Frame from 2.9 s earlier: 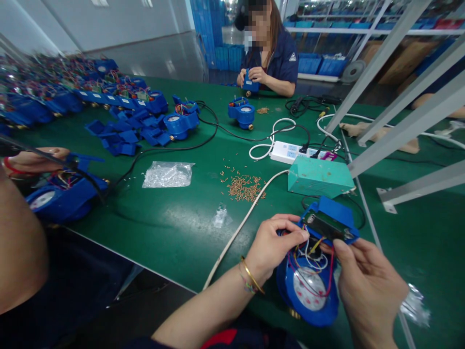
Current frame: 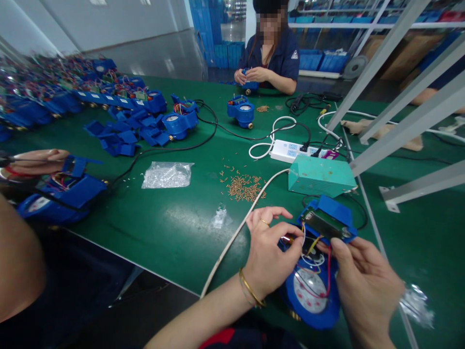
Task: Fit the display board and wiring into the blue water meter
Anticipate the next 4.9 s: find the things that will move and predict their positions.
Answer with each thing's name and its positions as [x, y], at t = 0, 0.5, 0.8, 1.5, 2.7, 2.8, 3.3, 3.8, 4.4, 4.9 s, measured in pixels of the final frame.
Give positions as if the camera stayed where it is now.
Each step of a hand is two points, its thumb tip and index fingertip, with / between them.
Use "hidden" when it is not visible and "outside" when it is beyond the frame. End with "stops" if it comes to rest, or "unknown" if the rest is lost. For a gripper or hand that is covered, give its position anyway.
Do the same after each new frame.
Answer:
blue water meter: [312, 279] [312, 279] [312, 279] [312, 279] [311, 276] [311, 276] [306, 255] [305, 244] [307, 272] [307, 271]
wired display board in blue housing: [326, 223] [328, 225] [329, 225] [329, 224] [321, 227] [320, 224] [312, 224] [307, 217] stops
left hand: [299, 235]/[303, 239] [306, 235]/[307, 238] [303, 233]/[306, 238] [305, 232]/[305, 233] [307, 244]/[316, 204] [306, 245]/[316, 207] [296, 243]/[309, 205] [289, 227]/[299, 198] [301, 236]/[306, 202] [299, 234]/[310, 202]
right hand: [329, 238]/[335, 236] [331, 240]/[338, 237] [332, 239]/[338, 238] [332, 239]/[338, 236] [334, 236]/[333, 230] [334, 235]/[333, 229] [327, 229]/[314, 224] [332, 230]/[309, 235] [310, 240]/[301, 241] [303, 236]/[299, 246]

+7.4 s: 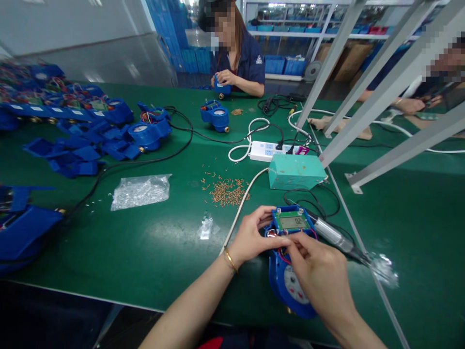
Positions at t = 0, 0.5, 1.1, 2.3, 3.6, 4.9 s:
left hand: [295, 245]/[282, 213] [294, 240]/[279, 212] [285, 237]/[281, 208] [288, 238]/[290, 211] stops
right hand: [290, 235]/[284, 243] [307, 255]/[301, 248] [300, 238]/[292, 233] [303, 240]/[301, 246] [308, 241]/[307, 248] [304, 243]/[300, 245]

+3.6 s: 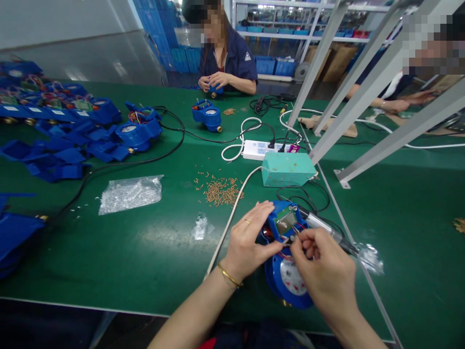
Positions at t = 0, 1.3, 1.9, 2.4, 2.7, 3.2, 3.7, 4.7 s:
left hand: [283, 237]/[278, 209] [281, 237]/[270, 206] [281, 237]/[269, 205] stops
right hand: [299, 235]/[298, 242] [295, 237]/[292, 239] [298, 234]/[300, 234] [303, 232]/[295, 234] [300, 229]/[294, 234] [298, 232]/[297, 233] [299, 236]/[296, 237] [303, 226]/[293, 240]

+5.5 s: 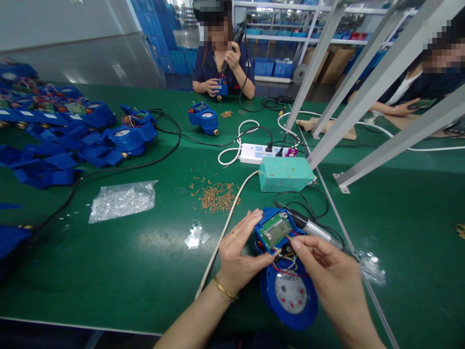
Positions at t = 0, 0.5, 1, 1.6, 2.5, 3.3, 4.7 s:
left hand: [277, 248]/[264, 217] [278, 248]/[263, 216] [276, 247]/[260, 214] [278, 246]/[264, 216] [151, 235]/[169, 231] [297, 259]/[275, 224] [280, 231]/[269, 211]
right hand: [291, 241]/[288, 243] [293, 244]/[290, 248] [292, 244]/[288, 249] [293, 246]/[286, 246] [281, 243]/[293, 208] [291, 244]/[286, 219] [283, 240]/[282, 246]

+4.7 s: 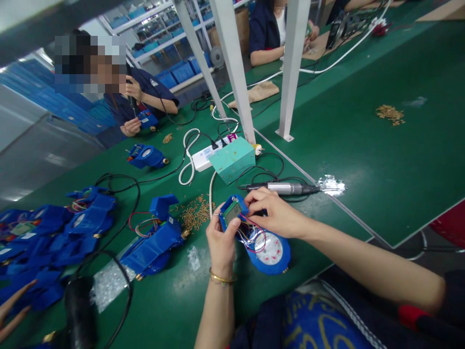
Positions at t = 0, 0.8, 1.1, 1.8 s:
left hand: [238, 215]/[228, 203] [242, 217]/[229, 206] [245, 219]/[227, 210] [252, 225]/[227, 213]
right hand: [247, 219]/[247, 224] [249, 222]/[252, 228] [257, 210]/[255, 217] [248, 228]/[237, 195]

